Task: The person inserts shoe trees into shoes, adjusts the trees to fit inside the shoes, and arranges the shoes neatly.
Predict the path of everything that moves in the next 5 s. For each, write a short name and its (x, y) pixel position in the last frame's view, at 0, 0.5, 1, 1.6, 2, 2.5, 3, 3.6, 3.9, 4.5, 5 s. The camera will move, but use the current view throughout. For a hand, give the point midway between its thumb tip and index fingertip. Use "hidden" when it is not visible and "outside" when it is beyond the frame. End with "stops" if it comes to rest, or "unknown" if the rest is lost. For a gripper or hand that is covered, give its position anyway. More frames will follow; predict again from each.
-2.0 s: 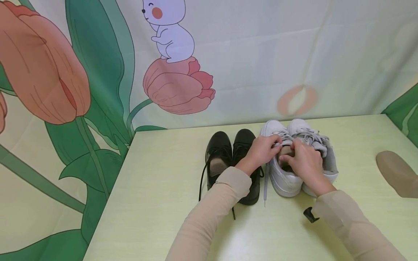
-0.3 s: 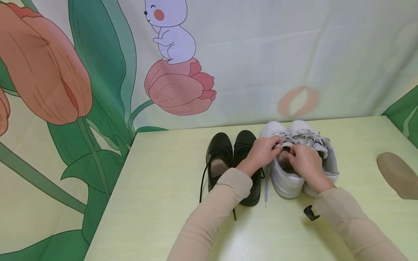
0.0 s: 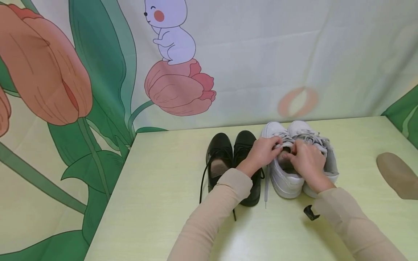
right hand: (276, 152) (276, 145) (276, 145) (277, 146) (279, 145) (280, 144) (293, 140) (328, 144) (335, 147) (350, 150) (359, 154)

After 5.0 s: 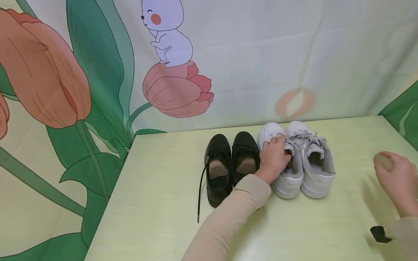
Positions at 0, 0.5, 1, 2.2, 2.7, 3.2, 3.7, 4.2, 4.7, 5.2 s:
brown foam shoe tree: (385, 162) (385, 162) (392, 164) (395, 172) (398, 172) (397, 172) (396, 172) (395, 170) (392, 169) (391, 165)
left hand: (274, 143) (275, 144) (274, 146) (281, 144) (285, 145) unknown
right hand: (356, 153) (360, 154) (368, 158) (374, 165) (376, 168) (379, 171) (383, 172) (383, 171) (377, 169) (375, 167)

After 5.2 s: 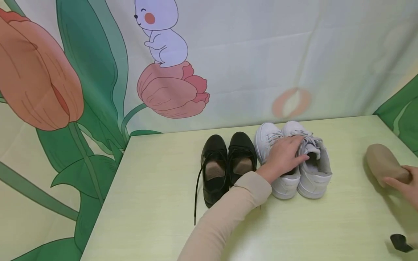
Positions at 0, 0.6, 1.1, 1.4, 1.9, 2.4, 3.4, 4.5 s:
brown foam shoe tree: (387, 166) (381, 163) (376, 162) (374, 162) (368, 160) (364, 159) (357, 163) (345, 170)
right hand: (370, 166) (363, 164) (360, 162) (358, 162) (353, 159) (349, 160) (345, 163) (335, 167)

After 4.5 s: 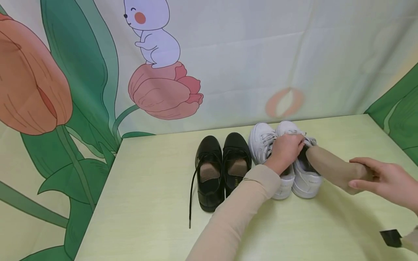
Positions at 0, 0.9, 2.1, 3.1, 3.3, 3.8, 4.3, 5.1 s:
brown foam shoe tree: (338, 170) (326, 172) (320, 166) (315, 162) (316, 163) (316, 164) (319, 164) (318, 166)
right hand: (328, 167) (316, 165) (309, 161) (305, 160) (304, 157) stops

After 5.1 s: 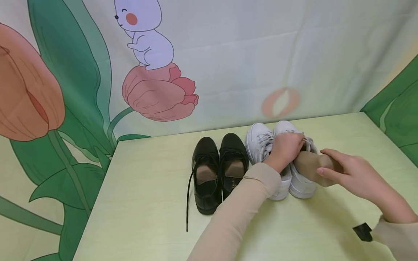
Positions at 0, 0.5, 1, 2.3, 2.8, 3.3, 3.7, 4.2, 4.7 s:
brown foam shoe tree: (315, 167) (314, 166) (311, 163) (309, 161) (319, 166) (325, 161) (324, 160) (315, 162) (309, 161)
right hand: (302, 157) (303, 154) (299, 152) (296, 154) (308, 160) (317, 154) (316, 154) (306, 158) (300, 155)

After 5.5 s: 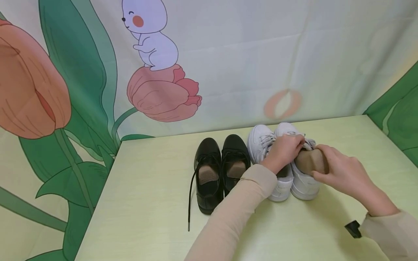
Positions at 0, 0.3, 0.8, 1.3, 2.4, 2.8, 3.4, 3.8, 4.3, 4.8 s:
brown foam shoe tree: (310, 162) (310, 161) (310, 161) (316, 163) (320, 165) (320, 166) stops
left hand: (287, 142) (287, 142) (288, 143) (289, 142) (309, 158) (308, 161) (308, 163) stops
right hand: (299, 156) (299, 156) (296, 154) (304, 143) (294, 142) (294, 143) (290, 143) (292, 142) stops

